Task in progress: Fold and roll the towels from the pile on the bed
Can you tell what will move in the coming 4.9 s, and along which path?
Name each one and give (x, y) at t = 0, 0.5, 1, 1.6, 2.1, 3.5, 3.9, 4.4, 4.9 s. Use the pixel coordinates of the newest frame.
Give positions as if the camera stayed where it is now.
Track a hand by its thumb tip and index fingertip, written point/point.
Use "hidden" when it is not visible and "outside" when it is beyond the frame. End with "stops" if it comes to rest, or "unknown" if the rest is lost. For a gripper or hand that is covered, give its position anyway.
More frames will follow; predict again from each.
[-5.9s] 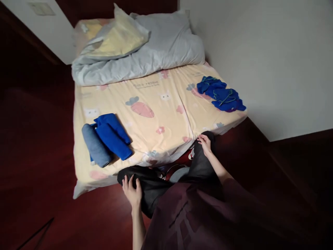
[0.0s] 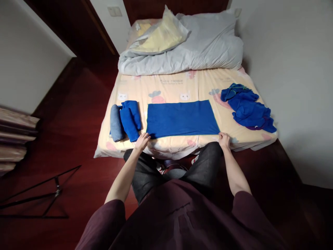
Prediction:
left hand: (147, 139)/(151, 140) (144, 144)/(147, 146) (168, 127)/(168, 121) (168, 133)/(166, 127) (168, 133)/(166, 127) (159, 128)/(156, 123) (161, 128)/(156, 124) (179, 122)/(178, 116) (161, 123)/(158, 118)
right hand: (221, 136)/(217, 134) (221, 141)/(217, 140) (176, 125)/(176, 117) (170, 132)/(170, 126) (200, 127)/(202, 121) (206, 127)/(208, 121) stops

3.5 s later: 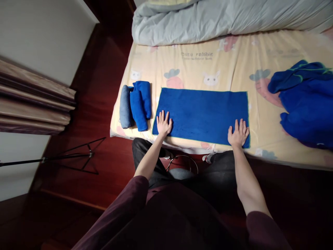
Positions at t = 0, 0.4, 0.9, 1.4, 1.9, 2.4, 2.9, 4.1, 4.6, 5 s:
left hand: (171, 120)/(168, 112) (172, 120)/(168, 114) (196, 116)/(196, 107) (174, 114)/(172, 106) (175, 122)/(176, 114) (176, 122)/(176, 114) (175, 122)/(176, 114) (171, 97)/(169, 91) (173, 114)/(173, 107) (171, 115)/(172, 108)
right hand: (232, 128)/(236, 120) (231, 129)/(236, 120) (231, 128)/(236, 120) (231, 128)/(236, 120) (225, 125)/(233, 118) (175, 117)/(176, 109) (229, 111)/(236, 105) (229, 111)/(235, 105) (229, 111)/(235, 105) (216, 110)/(222, 103)

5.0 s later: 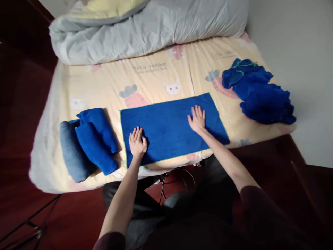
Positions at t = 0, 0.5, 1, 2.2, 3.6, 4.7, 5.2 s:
left hand: (143, 137)/(142, 128) (143, 137)/(142, 128) (143, 138)/(141, 129) (130, 197)/(119, 189) unknown
right hand: (188, 116)/(191, 108) (190, 109)/(190, 102) (209, 122)/(207, 116) (216, 179)/(222, 166) (213, 178)/(217, 168) (178, 156)/(178, 157) (179, 157)/(177, 158)

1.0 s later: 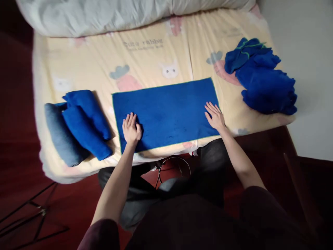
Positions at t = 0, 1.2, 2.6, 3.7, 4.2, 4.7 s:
left hand: (137, 125)/(136, 116) (125, 182)/(114, 175) unknown
right hand: (207, 111)/(206, 104) (210, 167)/(217, 155) (208, 167)/(212, 157) (173, 144)/(173, 145) (174, 145)/(173, 146) (174, 144)/(171, 142)

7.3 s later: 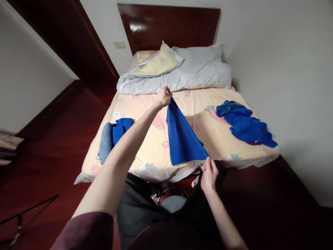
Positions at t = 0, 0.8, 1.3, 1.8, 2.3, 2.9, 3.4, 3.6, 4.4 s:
blue towel with green trim: (183, 138) (189, 110) (181, 122) (171, 147) (165, 122) (169, 138) (170, 138) (170, 139) (170, 142)
left hand: (171, 95)/(172, 94) (122, 67)/(122, 60) (120, 100)/(124, 91) (110, 127)/(116, 122) (127, 105)/(131, 103) (145, 157)/(146, 150) (145, 156)/(143, 151) (146, 156)/(145, 152) (147, 159)/(145, 157)
right hand: (208, 157)/(205, 164) (268, 87)/(277, 87) (245, 114)/(251, 110) (228, 133)/(233, 131) (203, 110)/(207, 111) (192, 151)/(197, 152) (195, 151)/(202, 152) (194, 152)/(201, 153) (193, 157)/(200, 156)

